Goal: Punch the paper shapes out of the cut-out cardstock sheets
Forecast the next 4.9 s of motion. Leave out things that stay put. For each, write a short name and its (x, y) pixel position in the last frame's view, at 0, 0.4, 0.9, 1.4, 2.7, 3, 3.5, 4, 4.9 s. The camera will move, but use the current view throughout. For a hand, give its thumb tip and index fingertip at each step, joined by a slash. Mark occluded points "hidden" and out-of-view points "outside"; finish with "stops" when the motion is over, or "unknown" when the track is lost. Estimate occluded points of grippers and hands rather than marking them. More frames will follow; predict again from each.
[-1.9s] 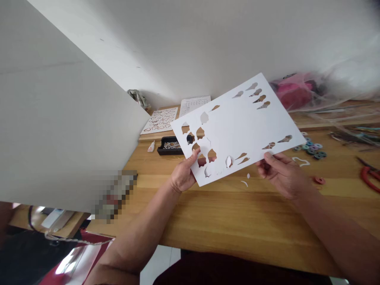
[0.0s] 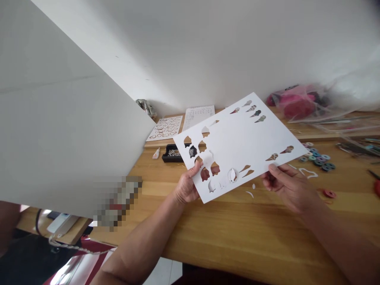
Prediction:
white cardstock sheet with petal-shaped cut-outs: (237, 148) (238, 148) (238, 147) (239, 147) (239, 147) (241, 145) (243, 143) (239, 145) (237, 149)
left hand: (201, 161)/(215, 164) (201, 161)/(212, 165) (201, 160)/(211, 159) (190, 155)/(198, 148) (191, 153)/(199, 150) (191, 154)/(200, 148) (194, 156)/(205, 148) (199, 158)/(212, 155) (194, 158)/(208, 153)

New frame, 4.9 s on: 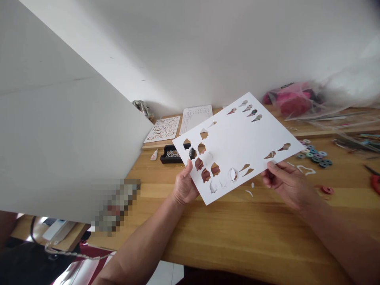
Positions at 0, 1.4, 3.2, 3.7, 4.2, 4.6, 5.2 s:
white cardstock sheet with petal-shaped cut-outs: (235, 148) (240, 143) (236, 150) (236, 150) (235, 132) (236, 135) (244, 139)
left hand: (191, 158)/(205, 153) (206, 163)/(206, 150) (205, 164)/(210, 154) (208, 169)/(213, 159) (206, 164)/(209, 159) (211, 166)/(210, 158) (217, 171)/(216, 164)

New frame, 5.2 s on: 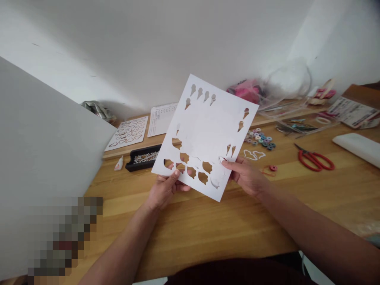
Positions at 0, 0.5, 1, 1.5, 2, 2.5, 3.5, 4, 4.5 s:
white cardstock sheet with petal-shaped cut-outs: (205, 135) (207, 136) (206, 136) (207, 134) (207, 133) (207, 134) (200, 135) (165, 131) (129, 134)
left hand: (182, 171)/(184, 163) (181, 171)/(182, 164) (181, 171)/(183, 163) (180, 170)/(182, 162) (179, 171)/(180, 161) (180, 172)/(181, 163) (178, 169)/(179, 159) (158, 159)/(157, 154) (129, 156)/(124, 151)
right hand: (221, 162)/(218, 160) (222, 161)/(218, 159) (222, 161)/(218, 160) (222, 164)/(218, 160) (220, 166)/(221, 164) (218, 167)/(220, 160) (222, 158)/(219, 159) (241, 144)/(241, 146) (220, 169)/(221, 176)

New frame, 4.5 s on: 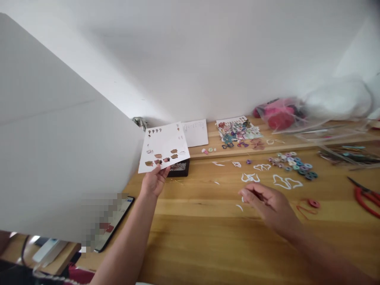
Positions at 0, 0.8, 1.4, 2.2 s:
white cardstock sheet with petal-shaped cut-outs: (164, 146) (159, 142) (191, 130) (193, 132)
left hand: (161, 165)/(158, 160) (156, 155)/(154, 152) (184, 133)/(185, 133) (181, 133)/(183, 135)
right hand: (243, 191)/(244, 200) (235, 206)/(235, 213) (234, 206)/(237, 215) (236, 205)/(241, 217)

